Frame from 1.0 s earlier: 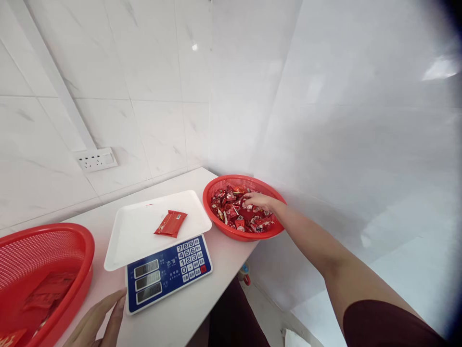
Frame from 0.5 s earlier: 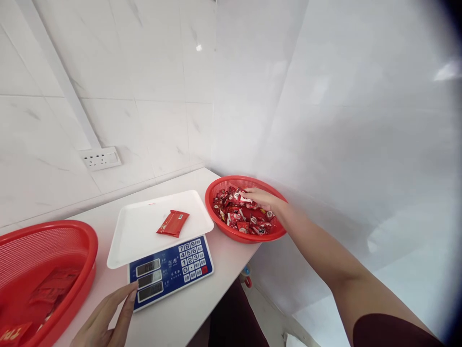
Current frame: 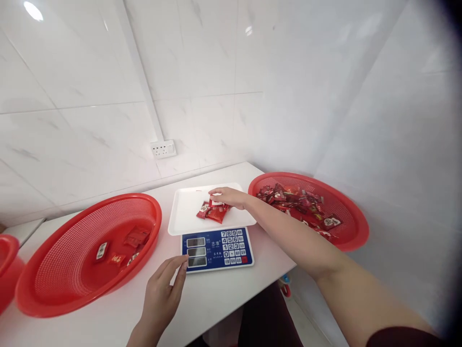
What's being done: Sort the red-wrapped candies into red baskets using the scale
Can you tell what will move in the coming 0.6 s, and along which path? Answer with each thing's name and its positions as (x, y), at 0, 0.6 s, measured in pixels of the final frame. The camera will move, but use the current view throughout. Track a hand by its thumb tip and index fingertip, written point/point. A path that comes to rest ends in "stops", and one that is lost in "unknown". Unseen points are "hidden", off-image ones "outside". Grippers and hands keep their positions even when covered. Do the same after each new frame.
small red-and-white wrapped candy: (215, 200) (208, 194)
left hand: (184, 266)/(189, 259) (173, 269)/(176, 263)

